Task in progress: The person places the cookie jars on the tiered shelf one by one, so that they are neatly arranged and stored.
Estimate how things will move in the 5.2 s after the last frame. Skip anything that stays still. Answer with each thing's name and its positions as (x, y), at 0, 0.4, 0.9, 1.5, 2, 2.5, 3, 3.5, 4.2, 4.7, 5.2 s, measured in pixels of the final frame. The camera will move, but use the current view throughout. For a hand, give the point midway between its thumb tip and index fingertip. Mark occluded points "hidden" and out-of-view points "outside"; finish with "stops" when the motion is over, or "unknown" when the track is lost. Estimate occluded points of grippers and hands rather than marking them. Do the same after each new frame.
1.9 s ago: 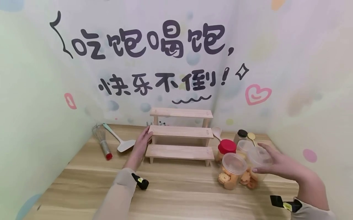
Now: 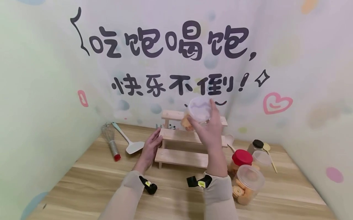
tall clear cookie jar: (196, 113) (191, 112) (193, 110) (191, 105) stops
wide clear cookie jar: (247, 185) (247, 185) (247, 185) (247, 185) (247, 185) (247, 185) (247, 185) (247, 185) (244, 187) (220, 196) (221, 197)
right hand: (199, 109) (191, 110) (194, 109) (193, 113) (192, 115) (193, 113) (198, 107) (219, 143) (244, 179) (218, 198) (218, 198)

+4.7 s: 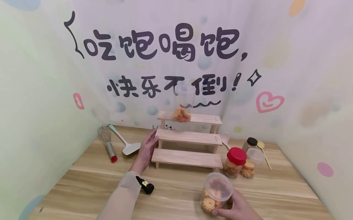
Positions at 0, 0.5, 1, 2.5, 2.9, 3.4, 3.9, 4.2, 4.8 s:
wide clear cookie jar: (216, 194) (217, 194) (215, 194) (211, 141) (219, 117) (216, 118) (214, 119) (213, 118) (214, 116)
right hand: (213, 196) (213, 196) (212, 195) (207, 145) (215, 118) (212, 119) (212, 119) (212, 118) (215, 118)

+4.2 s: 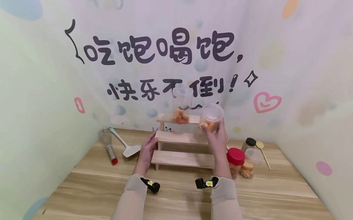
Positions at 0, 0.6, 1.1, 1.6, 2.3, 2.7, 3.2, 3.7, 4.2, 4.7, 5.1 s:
wide clear cookie jar: (210, 119) (210, 117) (210, 116) (210, 116) (209, 114) (206, 113) stops

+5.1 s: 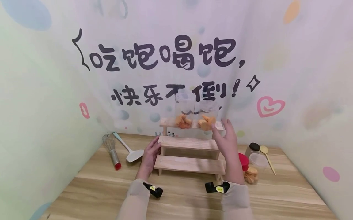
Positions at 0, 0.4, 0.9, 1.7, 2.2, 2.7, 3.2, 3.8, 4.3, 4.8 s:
red-lidded cookie jar: (243, 166) (243, 166) (234, 178) (220, 190) (219, 190) (220, 190) (221, 189) (203, 183) (193, 169) (183, 140)
right hand: (216, 121) (225, 145) (231, 172) (215, 192) (216, 191) (216, 192) (217, 190) (200, 185) (191, 170) (181, 142)

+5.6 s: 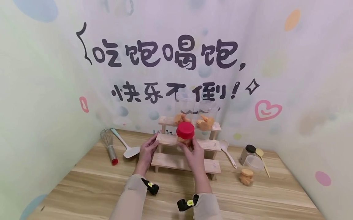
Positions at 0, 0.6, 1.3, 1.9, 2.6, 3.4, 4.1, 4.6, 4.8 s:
right hand: (182, 138) (185, 138) (185, 137) (186, 138) (185, 138) (185, 137) (185, 137) (189, 133) (197, 130)

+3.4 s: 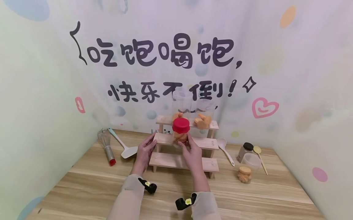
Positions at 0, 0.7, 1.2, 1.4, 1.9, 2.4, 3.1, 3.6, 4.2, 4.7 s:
right hand: (183, 137) (183, 136) (186, 132) (194, 129) (240, 152) (244, 167) (243, 168) (244, 169) (243, 169) (241, 163)

